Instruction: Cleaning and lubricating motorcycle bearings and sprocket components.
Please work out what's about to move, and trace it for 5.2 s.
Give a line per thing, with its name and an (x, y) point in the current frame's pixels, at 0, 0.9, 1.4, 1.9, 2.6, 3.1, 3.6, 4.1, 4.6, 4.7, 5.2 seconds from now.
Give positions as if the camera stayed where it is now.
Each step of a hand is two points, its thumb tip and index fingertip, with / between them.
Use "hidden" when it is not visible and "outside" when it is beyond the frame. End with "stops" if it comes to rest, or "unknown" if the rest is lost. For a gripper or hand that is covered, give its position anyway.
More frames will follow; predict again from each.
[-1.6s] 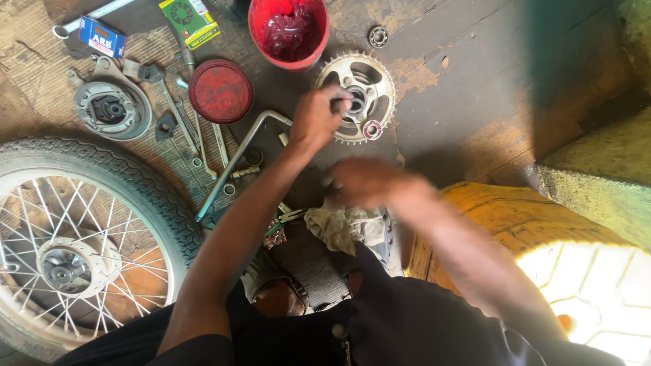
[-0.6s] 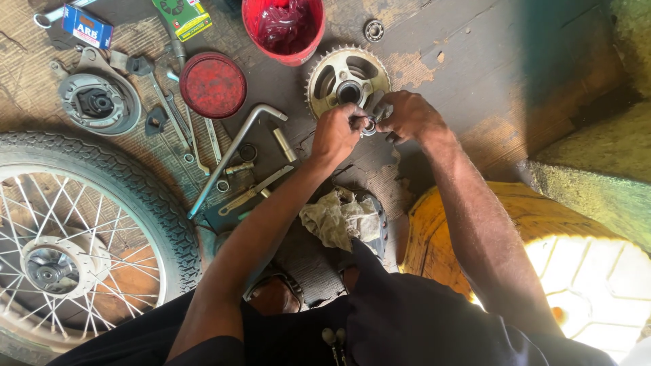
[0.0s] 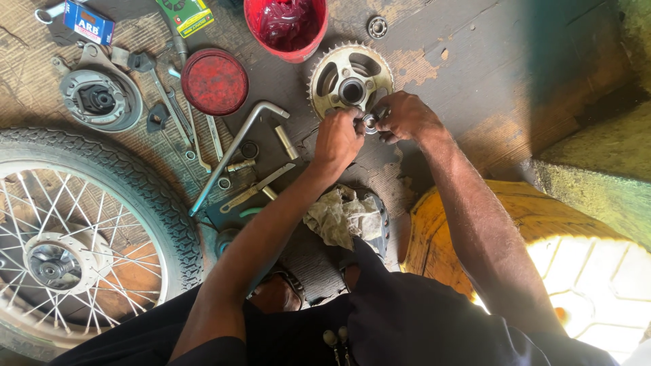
small greased ball bearing: (370, 123) (369, 86) (369, 80) (367, 79) (360, 95) (367, 68) (362, 75) (361, 72) (352, 93) (349, 96) (356, 93)
left hand: (362, 126)/(362, 117) (359, 89)/(360, 75) (357, 85)/(359, 69) (353, 81)/(357, 60) (352, 96)/(351, 82) (353, 78)/(356, 52) (354, 87)/(354, 58) (351, 83)/(349, 59) (346, 97)/(343, 88) (344, 100)/(341, 92) (350, 89)/(348, 85)
right hand: (375, 126)/(374, 115) (384, 92)/(381, 80) (382, 83)/(378, 72) (383, 77)/(377, 68) (366, 102)/(366, 86) (382, 67)/(377, 58) (371, 86)/(372, 68) (372, 83)/(374, 69) (389, 71)/(390, 57) (389, 72)/(390, 57) (386, 75)/(384, 60)

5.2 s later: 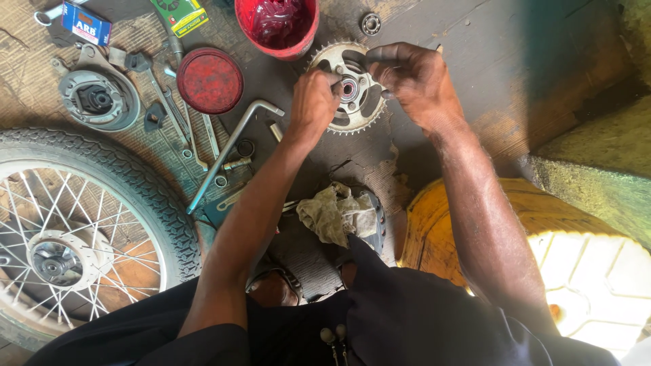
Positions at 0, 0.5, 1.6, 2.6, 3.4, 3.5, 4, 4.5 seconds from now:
dirty white rag: (335, 213) (321, 227) (448, 48) (425, 112) (387, 126) (388, 123) (384, 124) (383, 125)
L-shaped socket wrench: (228, 146) (228, 146) (237, 135) (302, 113) (325, 112) (318, 110) (315, 118) (309, 114)
left hand: (342, 86)/(340, 82) (326, 86)/(331, 76) (224, 143)/(220, 138) (300, 138)/(300, 99) (309, 144)/(321, 111) (307, 137)/(317, 108) (299, 147)/(320, 114) (294, 141)/(304, 106)
right hand: (375, 70)/(373, 56) (320, 211)/(318, 204) (505, 42)/(466, 12) (414, 92)/(440, 82) (384, 101)/(392, 69) (385, 97)/(391, 64) (383, 96)/(385, 70) (405, 77)/(388, 72)

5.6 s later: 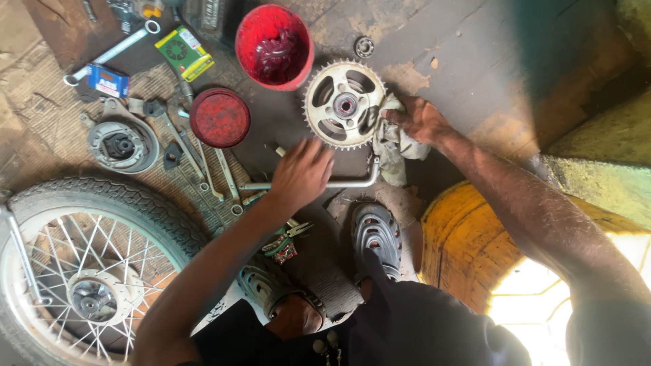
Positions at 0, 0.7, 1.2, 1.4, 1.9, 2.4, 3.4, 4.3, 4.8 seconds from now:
left hand: (333, 164)/(329, 154) (337, 117)/(335, 126) (333, 118)/(328, 126) (332, 122)/(328, 126) (338, 116)/(330, 128) (334, 122)/(333, 123) (340, 120)/(335, 131) (342, 118)/(337, 120) (341, 121)/(339, 119)

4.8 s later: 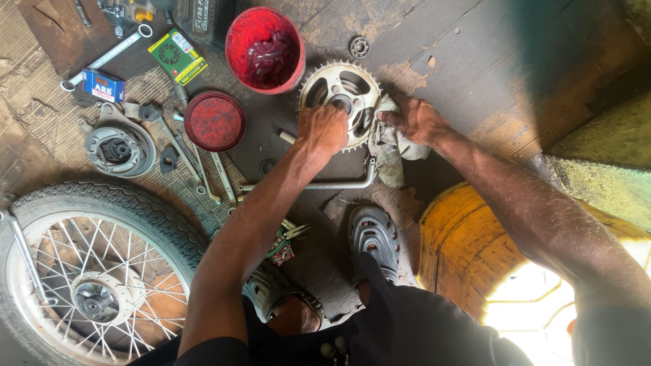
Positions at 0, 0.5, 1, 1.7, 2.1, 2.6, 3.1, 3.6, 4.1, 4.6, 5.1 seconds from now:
left hand: (336, 122)/(334, 119) (335, 119)/(333, 120) (335, 119)/(333, 122) (336, 118)/(333, 124) (335, 117)/(332, 122) (333, 120)/(332, 126) (336, 111)/(332, 126) (337, 110)/(332, 120) (333, 109)/(329, 120) (339, 116)/(349, 113) (336, 124)/(345, 115)

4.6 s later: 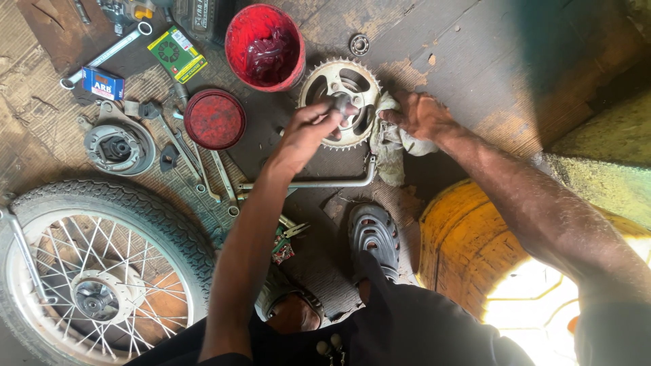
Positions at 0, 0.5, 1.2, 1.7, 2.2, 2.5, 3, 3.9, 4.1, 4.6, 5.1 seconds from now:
small greased ball bearing: (342, 106) (333, 112) hidden hidden (331, 152) (345, 137) (353, 138) (366, 138) (366, 146) (367, 163) (367, 183)
dirty white rag: (397, 138) (403, 141) (378, 160) (380, 162) (379, 153) (389, 145) (363, 150) (400, 152) (389, 149) (429, 89) (445, 48)
left hand: (340, 116)/(351, 112) (337, 124)/(346, 115) (350, 151)/(345, 108) (361, 156)/(352, 96) (357, 153)/(342, 100) (363, 153)/(339, 99) (349, 160)/(329, 105) (364, 161)/(347, 108) (367, 161)/(346, 103) (382, 166)/(364, 136) (373, 195)/(368, 167)
right hand: (379, 114)/(391, 97) (381, 118)/(382, 95) (350, 156)/(339, 118) (386, 126)/(365, 118) (365, 141)/(349, 106) (372, 106)/(359, 98) (356, 146)/(346, 125) (398, 126)/(389, 104) (375, 150)/(367, 112) (420, 54)/(416, 56) (487, 2)/(463, 13)

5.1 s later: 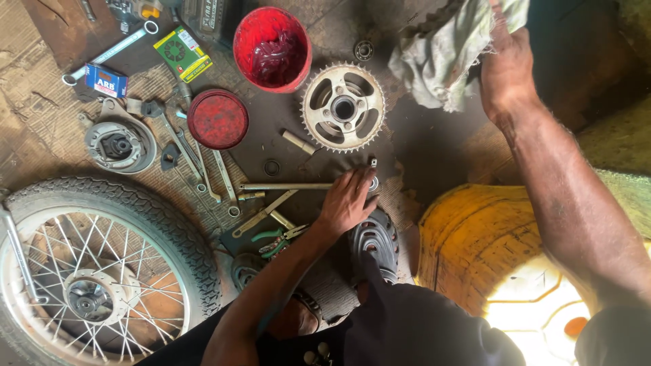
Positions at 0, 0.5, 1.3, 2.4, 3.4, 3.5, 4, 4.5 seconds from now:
steel ball bearing: (363, 51) (370, 71) (382, 109) (378, 141) (375, 145) (373, 146) stops
dirty white rag: (453, 51) (480, 32) (451, 86) (408, 167) (406, 172) (405, 173) (404, 171) (408, 169)
left hand: (376, 195)/(371, 167) (368, 52)/(363, 26) (390, 137)/(364, 97) (384, 150)/(374, 121) (385, 155)/(372, 123) (380, 153)/(368, 125) (376, 151)/(359, 121) (379, 152)/(364, 124)
right hand: (497, 7)/(471, 17) outside (472, 33)/(452, 35) (378, 153)/(376, 138) (377, 154)/(376, 138) (376, 153)/(374, 136) (379, 147)/(375, 131) (382, 150)/(386, 137)

